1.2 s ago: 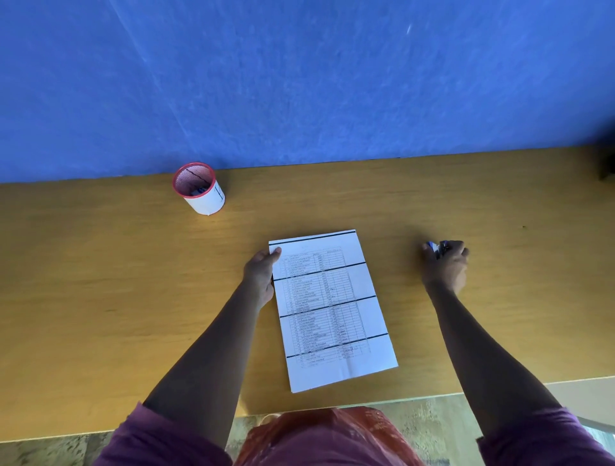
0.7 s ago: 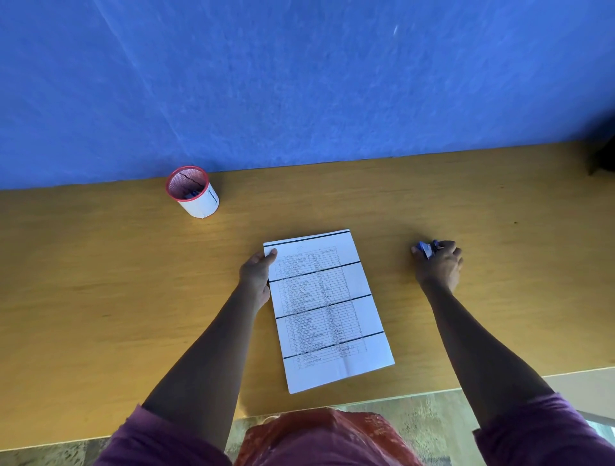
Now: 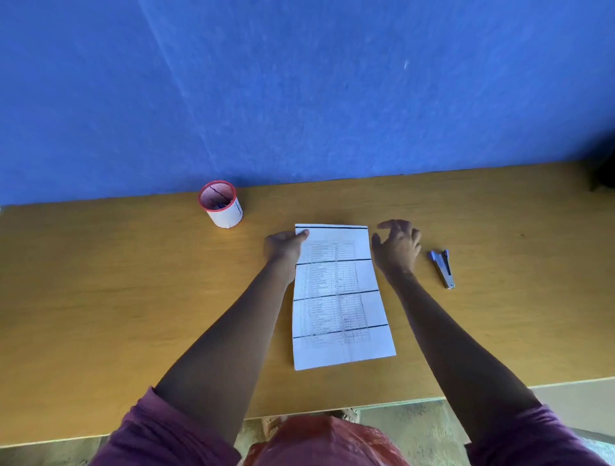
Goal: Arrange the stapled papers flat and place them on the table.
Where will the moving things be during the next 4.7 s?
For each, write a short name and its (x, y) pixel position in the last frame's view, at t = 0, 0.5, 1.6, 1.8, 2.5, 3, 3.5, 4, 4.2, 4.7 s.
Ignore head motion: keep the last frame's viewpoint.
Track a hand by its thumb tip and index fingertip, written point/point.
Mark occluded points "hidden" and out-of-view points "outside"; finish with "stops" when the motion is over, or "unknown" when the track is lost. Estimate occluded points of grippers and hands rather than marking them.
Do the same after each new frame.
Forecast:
stack of printed papers: (339, 293) (334, 281) (331, 268) (329, 269) (326, 265) (325, 264) (327, 257) (328, 216) (338, 210) (329, 246)
left hand: (312, 228)/(305, 235) (312, 198)/(309, 207) (318, 221)/(311, 228) (322, 219)/(315, 225) (322, 215)/(317, 220) (319, 216)/(317, 220) (319, 220)/(308, 205) (340, 217)/(331, 201) (313, 205)/(318, 205) (301, 229)/(309, 221)
right hand: (375, 237)/(377, 228) (320, 209)/(321, 206) (327, 229)/(318, 229) (326, 230)/(317, 230) (326, 224)/(318, 225) (326, 224)/(317, 225) (336, 215)/(330, 216) (326, 186)/(333, 182) (306, 192)/(330, 180) (353, 232)/(358, 218)

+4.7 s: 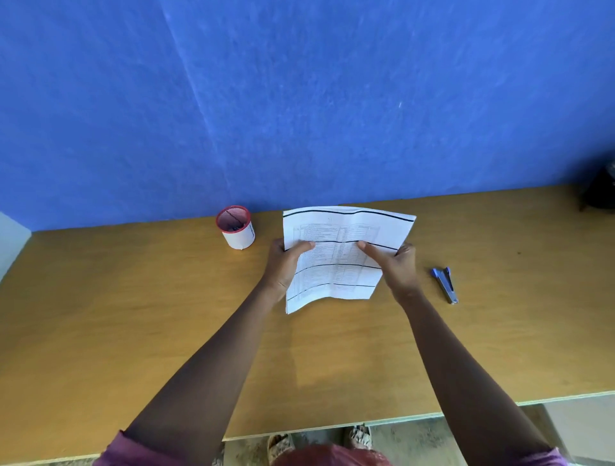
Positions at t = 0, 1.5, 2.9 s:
stack of printed papers: (338, 259) (315, 263) (309, 260)
left hand: (313, 244)/(320, 236) (287, 285)/(280, 274) (304, 304)/(288, 274)
right hand: (360, 247)/(363, 234) (347, 272)/(353, 260) (316, 298)/(328, 267)

